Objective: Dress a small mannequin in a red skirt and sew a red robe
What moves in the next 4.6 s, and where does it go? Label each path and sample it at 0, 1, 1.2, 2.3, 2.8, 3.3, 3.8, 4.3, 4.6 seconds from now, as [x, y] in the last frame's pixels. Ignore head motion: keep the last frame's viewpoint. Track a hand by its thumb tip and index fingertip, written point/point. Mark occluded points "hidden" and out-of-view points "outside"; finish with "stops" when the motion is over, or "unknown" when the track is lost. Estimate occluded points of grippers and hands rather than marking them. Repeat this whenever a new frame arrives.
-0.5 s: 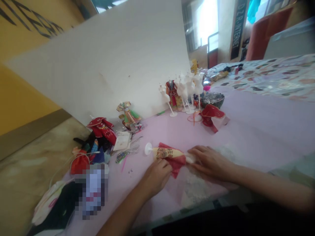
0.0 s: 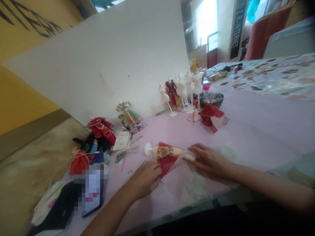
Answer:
red and cream patterned skirt: [167, 159] [166, 157] [170, 158] [177, 161] [185, 175] [187, 175] [180, 180] [178, 176] [179, 175]
left hand: [157, 171]/[158, 174] [157, 138]/[160, 138] [171, 146]/[174, 144] [188, 171]/[191, 161] [189, 209]/[188, 186] [182, 209]/[184, 212] [152, 189]/[163, 184] [166, 155]/[165, 154] [162, 155]/[164, 156]
right hand: [192, 161]/[187, 153] [193, 161]/[188, 152] [193, 161]/[188, 152] [221, 183]/[228, 189] [199, 182]/[193, 181] [189, 159]/[187, 151] [191, 162]/[187, 150] [189, 164]/[182, 152] [189, 163]/[182, 151]

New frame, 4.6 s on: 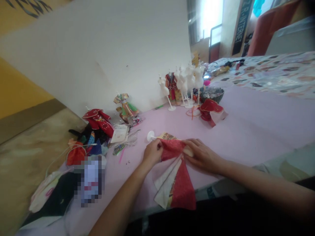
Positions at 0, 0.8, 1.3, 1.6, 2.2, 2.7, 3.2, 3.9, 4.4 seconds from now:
red and cream patterned skirt: [176, 167] [175, 164] [178, 167] [178, 166] [186, 168] [183, 166] [181, 162] [179, 156] [182, 164]
left hand: [160, 148]/[162, 148] [151, 136]/[152, 135] [175, 142]/[176, 141] [174, 139]/[176, 142] [182, 148]/[184, 149] [165, 137]/[166, 135] [159, 129]/[160, 129] [192, 179]/[192, 165] [194, 205]/[195, 207]

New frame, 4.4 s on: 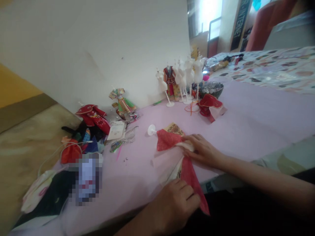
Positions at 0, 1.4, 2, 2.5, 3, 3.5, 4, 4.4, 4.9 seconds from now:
left hand: [194, 200]/[194, 203] [168, 144]/[170, 135] [156, 140]/[157, 142] [153, 144]/[155, 146] [171, 158]/[176, 156] [185, 190]/[188, 191] [155, 170]/[161, 164] [175, 176]/[176, 170] [166, 171]/[168, 174]

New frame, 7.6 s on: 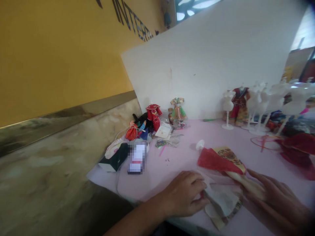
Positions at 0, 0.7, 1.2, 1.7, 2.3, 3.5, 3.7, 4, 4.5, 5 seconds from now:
red and cream patterned skirt: [224, 180] [219, 164] stops
smartphone: [137, 158] [140, 157] [139, 156] [138, 156] [127, 152] [130, 153] [124, 154] [122, 156] stops
thin tape roll: hidden [140, 142] [140, 142] [141, 142] [142, 138] [158, 145] [144, 164] [139, 169] stops
white tape roll: hidden hidden hidden hidden [143, 149] [143, 149] [143, 149] [143, 149] [141, 147] [151, 174]
left hand: [211, 205]/[208, 193] [143, 162]/[133, 151] [146, 161]/[136, 150] [140, 160]/[135, 149] [132, 153]/[122, 144] [134, 156]/[128, 147] [128, 157]/[122, 145] [126, 160]/[119, 147] stops

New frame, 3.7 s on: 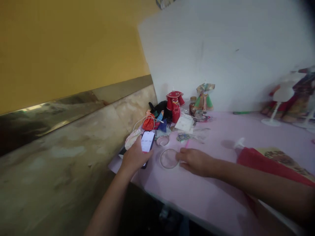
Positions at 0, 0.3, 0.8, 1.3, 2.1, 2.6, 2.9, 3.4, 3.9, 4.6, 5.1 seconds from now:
smartphone: [147, 146] [144, 148] [143, 148] [144, 148] [144, 147] [148, 148] [156, 147] [161, 141] [159, 143] [160, 141] [157, 144]
thin tape roll: [169, 159] [162, 162] [162, 162] [162, 162] [160, 152] [161, 143] [166, 141] [166, 141] [166, 141] [166, 141] hidden
white tape roll: [163, 140] [163, 140] [160, 138] [179, 171] [178, 179] [178, 179] [178, 179] [178, 179] [177, 177] [201, 161] [254, 147]
left hand: [152, 149]/[143, 136] [149, 152]/[139, 138] [148, 153]/[137, 138] [149, 153]/[138, 138] [149, 152]/[138, 137] [151, 154]/[141, 138] [158, 153]/[151, 139] [163, 147]/[157, 137] [163, 149]/[155, 140] [166, 145]/[158, 132] [250, 158]/[252, 157]
right hand: [183, 164]/[180, 164] [172, 153]/[165, 153] [167, 142]/[166, 143] [191, 180]/[186, 187] [163, 157]/[159, 157] [164, 147]/[162, 147] [176, 145]/[176, 144] [196, 182]/[189, 180] [191, 187]/[190, 190] [224, 175]/[218, 179] [284, 158]/[273, 157]

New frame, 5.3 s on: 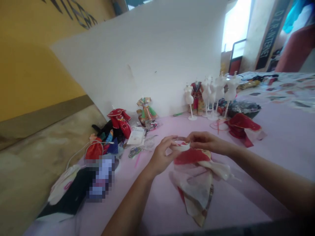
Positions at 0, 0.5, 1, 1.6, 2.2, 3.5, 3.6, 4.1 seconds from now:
white tape roll: [180, 144] [185, 143] [189, 145] [194, 146] [190, 146] [177, 141] [176, 140] [186, 150]
left hand: [180, 152]/[179, 149] [186, 147]/[183, 146] [182, 147]/[187, 145] [182, 147]/[185, 144] [185, 146]/[186, 139] [170, 140]/[169, 135] [169, 140]/[169, 135] [179, 145]/[182, 139]
right hand: [191, 146]/[189, 145] [193, 148]/[195, 148] [199, 146]/[199, 146] [204, 142]/[202, 143] [202, 148]/[203, 149] [194, 159]/[186, 136] [194, 160]/[186, 136] [201, 143]/[188, 135]

